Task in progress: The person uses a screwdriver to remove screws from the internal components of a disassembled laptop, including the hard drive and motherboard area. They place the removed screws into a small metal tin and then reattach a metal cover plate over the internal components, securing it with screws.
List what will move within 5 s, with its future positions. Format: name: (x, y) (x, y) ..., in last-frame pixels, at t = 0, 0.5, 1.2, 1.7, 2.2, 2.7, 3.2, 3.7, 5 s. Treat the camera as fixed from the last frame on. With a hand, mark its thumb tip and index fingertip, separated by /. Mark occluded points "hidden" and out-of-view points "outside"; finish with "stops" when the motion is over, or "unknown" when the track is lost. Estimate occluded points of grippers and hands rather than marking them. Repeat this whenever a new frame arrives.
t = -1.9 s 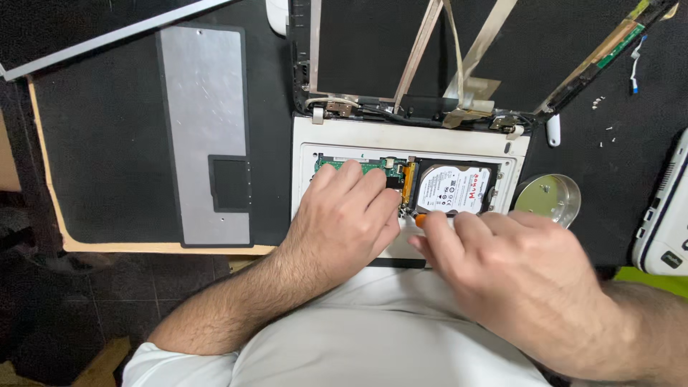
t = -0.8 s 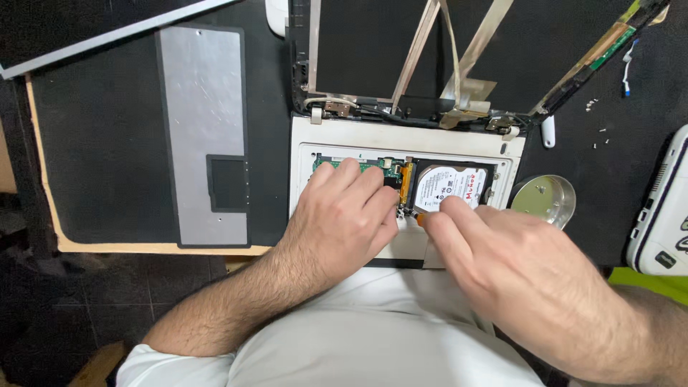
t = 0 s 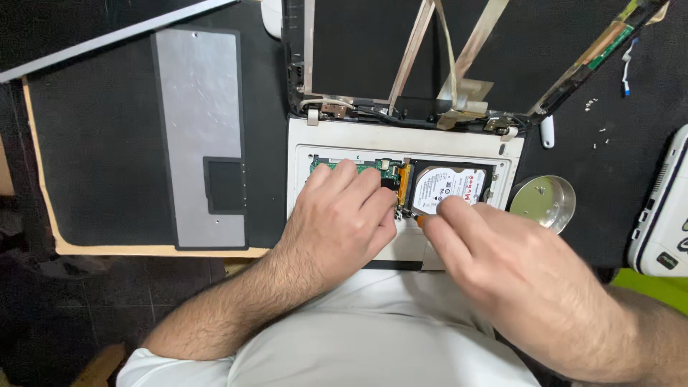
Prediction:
red and orange screwdriver: (421, 220) (419, 222) (449, 230) (439, 229) (443, 230) (438, 228) (438, 228) (435, 230) (439, 234)
left hand: (384, 198)/(379, 209) (388, 200)/(385, 206) (386, 203)/(390, 209) (394, 205)/(393, 204) (390, 219)/(384, 214) (389, 191)/(377, 213) (411, 197)/(376, 205) (385, 177)/(378, 208) (380, 178)/(377, 210)
right hand: (464, 252)/(455, 251) (450, 234)/(445, 240) (441, 237)/(455, 234) (427, 238)/(438, 234) (434, 239)/(445, 233) (429, 233)/(441, 234) (429, 233)/(442, 235) (428, 237)/(438, 238) (433, 239)/(440, 233)

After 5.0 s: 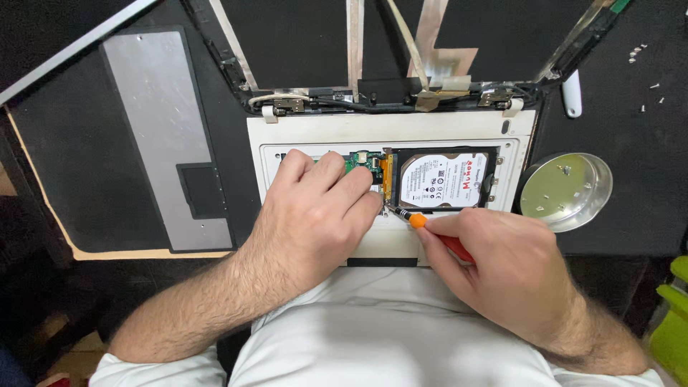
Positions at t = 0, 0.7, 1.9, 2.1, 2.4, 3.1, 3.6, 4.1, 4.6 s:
red and orange screwdriver: (433, 231) (437, 240) (438, 210) (435, 212) (430, 218) (438, 221) (428, 225) stops
left hand: (354, 177)/(353, 212) (352, 178)/(350, 214) (355, 180)/(349, 216) (364, 182)/(350, 215) (358, 183)/(352, 215) (356, 183)/(351, 216) (352, 187)/(350, 214) (388, 241)/(372, 213) (391, 262)/(375, 206)
right hand: (426, 237)/(435, 229) (417, 242)/(427, 229) (410, 212)/(451, 201) (405, 214)/(446, 202) (402, 216)/(429, 213) (409, 219)/(449, 213) (398, 222)/(426, 220) (398, 220)/(428, 221) (401, 221)/(429, 227)

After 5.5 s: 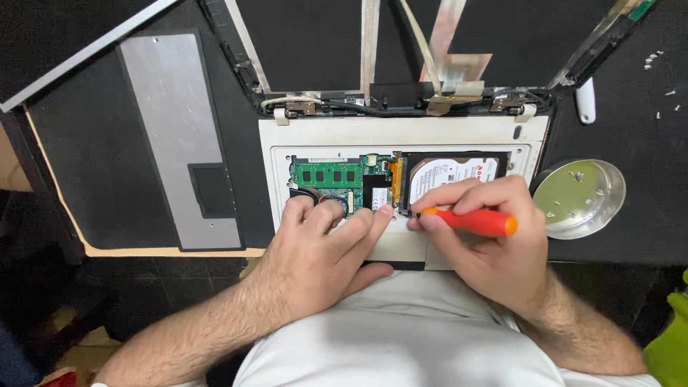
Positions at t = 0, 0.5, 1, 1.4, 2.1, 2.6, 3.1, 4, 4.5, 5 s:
red and orange screwdriver: (453, 218) (445, 222) (442, 221) (445, 222) (444, 197) (444, 200) (448, 202) stops
left hand: (393, 269)/(386, 209) (398, 265)/(380, 214) (393, 268)/(383, 214) (389, 274)/(383, 212) (386, 264)/(385, 211) (391, 271)/(384, 213) (397, 271)/(388, 206) (401, 264)/(388, 205) (400, 247)/(389, 207) (396, 250)/(387, 206)
right hand: (429, 218)/(469, 208) (419, 223)/(455, 213) (415, 225)/(448, 215) (423, 223)/(454, 217) (429, 203)/(468, 189) (423, 205)/(472, 191) (429, 207)/(479, 197) (428, 213)/(477, 203) (431, 213)/(485, 203) (423, 214)/(477, 207)

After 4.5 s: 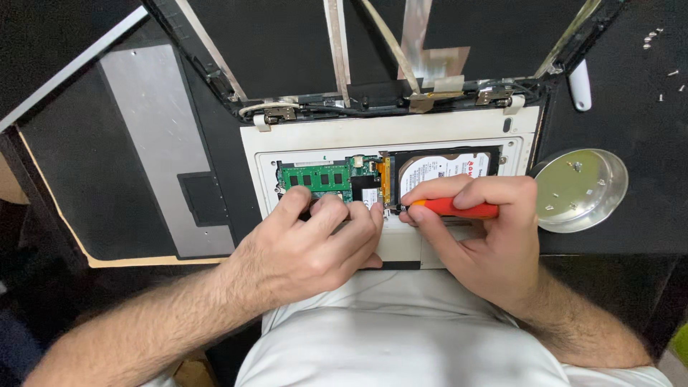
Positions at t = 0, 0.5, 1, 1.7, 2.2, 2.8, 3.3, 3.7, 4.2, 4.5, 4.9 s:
red and orange screwdriver: (442, 206) (437, 206) (436, 209) (433, 213) (434, 211) (435, 205) (437, 205) (443, 206) (475, 227) (456, 214) (434, 171)
left hand: (390, 249)/(377, 208) (387, 252)/(375, 207) (387, 252)/(373, 206) (388, 246)/(374, 207) (386, 248)/(374, 210) (382, 249)/(369, 211) (383, 248)/(370, 211) (381, 249)/(366, 213) (368, 281)/(332, 282) (396, 281)/(375, 253) (399, 272)/(380, 246)
right hand: (420, 213)/(472, 202) (412, 215)/(464, 206) (408, 218)/(464, 209) (408, 219)/(459, 218) (408, 219)/(461, 208) (406, 214)/(463, 199) (408, 212)/(464, 199) (415, 212)/(477, 203) (445, 220)/(508, 212) (439, 213)/(489, 200) (411, 184)/(447, 136)

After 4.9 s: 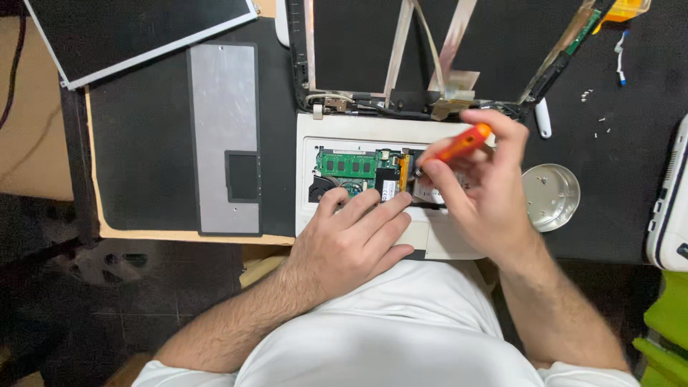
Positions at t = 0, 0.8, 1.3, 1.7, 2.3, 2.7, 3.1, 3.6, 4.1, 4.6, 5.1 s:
red and orange screwdriver: (451, 152) (402, 143) (397, 147) (503, 189) (489, 239) (497, 251) (497, 255) (595, 275) (651, 202) (623, 214) (601, 217)
left hand: (415, 243)/(400, 219) (416, 251)/(401, 216) (416, 249)/(401, 216) (413, 250)/(399, 228) (373, 264)/(354, 260) (367, 261)/(354, 223) (356, 252)/(335, 211) (377, 231)/(365, 221) (369, 243)/(348, 192) (357, 254)/(337, 199) (359, 235)/(338, 192)
right hand: (432, 164)/(464, 124) (398, 158)/(387, 110) (393, 164)/(383, 115) (485, 192)/(526, 153) (468, 237)/(482, 223) (485, 254)/(490, 234) (485, 254)/(491, 237) (598, 285)/(611, 263) (636, 199)/outside (598, 218)/(679, 209) (576, 218)/(649, 210)

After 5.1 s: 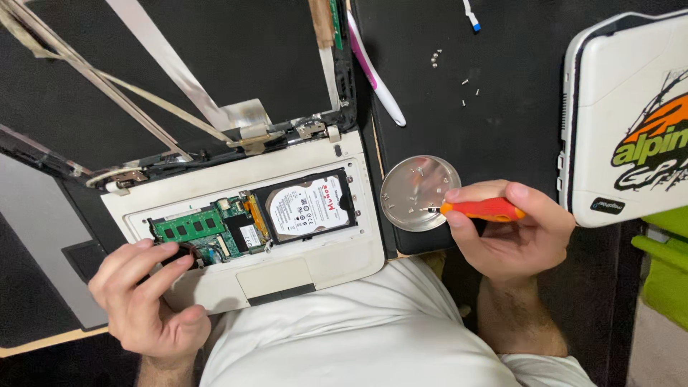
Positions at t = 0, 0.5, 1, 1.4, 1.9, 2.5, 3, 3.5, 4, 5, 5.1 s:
red and orange screwdriver: (471, 210) (504, 193) (497, 195) (518, 192) (511, 198) (510, 197) (518, 181) (531, 167) (509, 186) (243, 225) (224, 226)
left hand: (193, 319)/(183, 259) (194, 310)/(188, 259) (195, 303)/(189, 258) (198, 307)/(196, 258) (195, 309)/(193, 260) (194, 307)/(193, 260) (197, 303)/(194, 259) (195, 304)/(194, 259) (195, 305)/(195, 259) (207, 276)/(180, 261) (198, 265)/(168, 260)
right hand: (452, 211)/(513, 195) (493, 192)/(556, 165) (482, 193)/(537, 165) (506, 184)/(573, 165) (496, 192)/(568, 189) (495, 192)/(565, 191) (505, 170)/(579, 153) (529, 157)/(588, 131) (496, 183)/(566, 169) (233, 235)/(270, 172) (216, 233)/(245, 174)

